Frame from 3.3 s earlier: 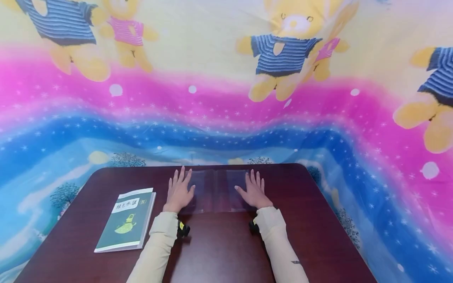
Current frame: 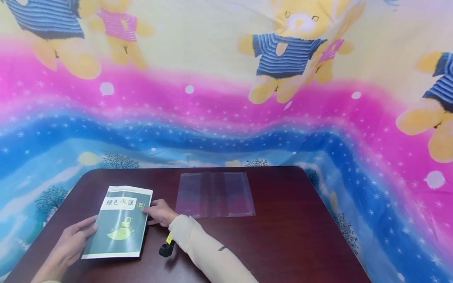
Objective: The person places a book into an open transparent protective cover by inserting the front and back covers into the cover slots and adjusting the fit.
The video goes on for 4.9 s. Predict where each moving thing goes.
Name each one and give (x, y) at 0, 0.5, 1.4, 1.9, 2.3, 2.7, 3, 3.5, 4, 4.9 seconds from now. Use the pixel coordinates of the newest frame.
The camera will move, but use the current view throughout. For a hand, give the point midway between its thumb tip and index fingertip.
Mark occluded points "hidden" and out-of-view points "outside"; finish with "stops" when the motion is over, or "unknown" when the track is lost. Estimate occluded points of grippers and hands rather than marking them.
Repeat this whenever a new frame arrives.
green paperback book: (119, 222) (120, 225) (135, 219) (144, 216) (154, 212) (165, 207) (170, 206) (178, 204) (187, 204) (202, 199)
left hand: (97, 221) (99, 225) (112, 221) (124, 217) (134, 212) (147, 208) (153, 206) (160, 204) (169, 204) (185, 199)
right hand: (142, 210) (143, 210) (155, 202) (167, 199) (176, 196) (187, 193) (192, 193) (199, 191) (206, 191) (220, 187)

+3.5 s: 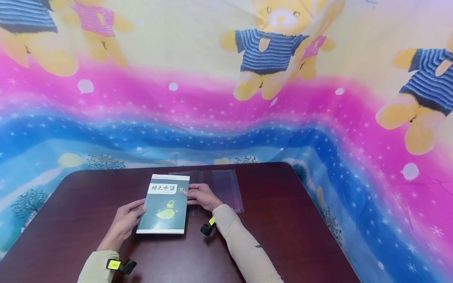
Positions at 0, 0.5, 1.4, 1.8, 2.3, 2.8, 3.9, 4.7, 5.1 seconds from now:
green paperback book: (165, 204) (174, 203) (189, 198) (197, 195) (205, 194) (212, 192) (223, 189) stops
left hand: (147, 204) (156, 204) (172, 199) (180, 196) (188, 194) (196, 192) (208, 191) (210, 193) (210, 199)
right hand: (187, 190) (194, 189) (208, 185) (214, 183) (222, 182) (229, 181) (238, 178) (233, 182) (234, 184)

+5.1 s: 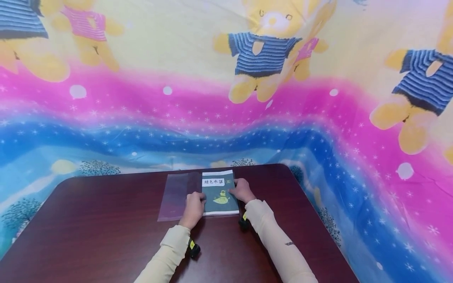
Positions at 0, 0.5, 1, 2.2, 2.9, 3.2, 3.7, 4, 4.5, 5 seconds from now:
left hand: (207, 203) (206, 206) (206, 208) (192, 191) (186, 196) stops
right hand: (231, 187) (231, 187) (233, 185) (232, 184) (216, 178) (209, 177) (200, 181) (199, 183) (199, 186) (200, 188)

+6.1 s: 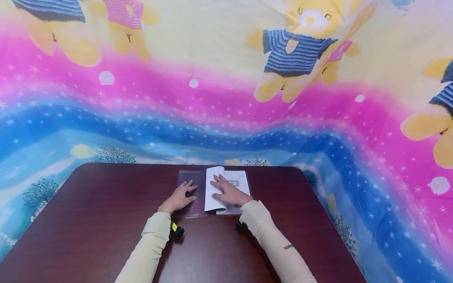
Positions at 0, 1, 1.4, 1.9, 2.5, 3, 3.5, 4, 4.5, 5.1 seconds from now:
right hand: (213, 188) (210, 192) (208, 193) (207, 195) (205, 195) stops

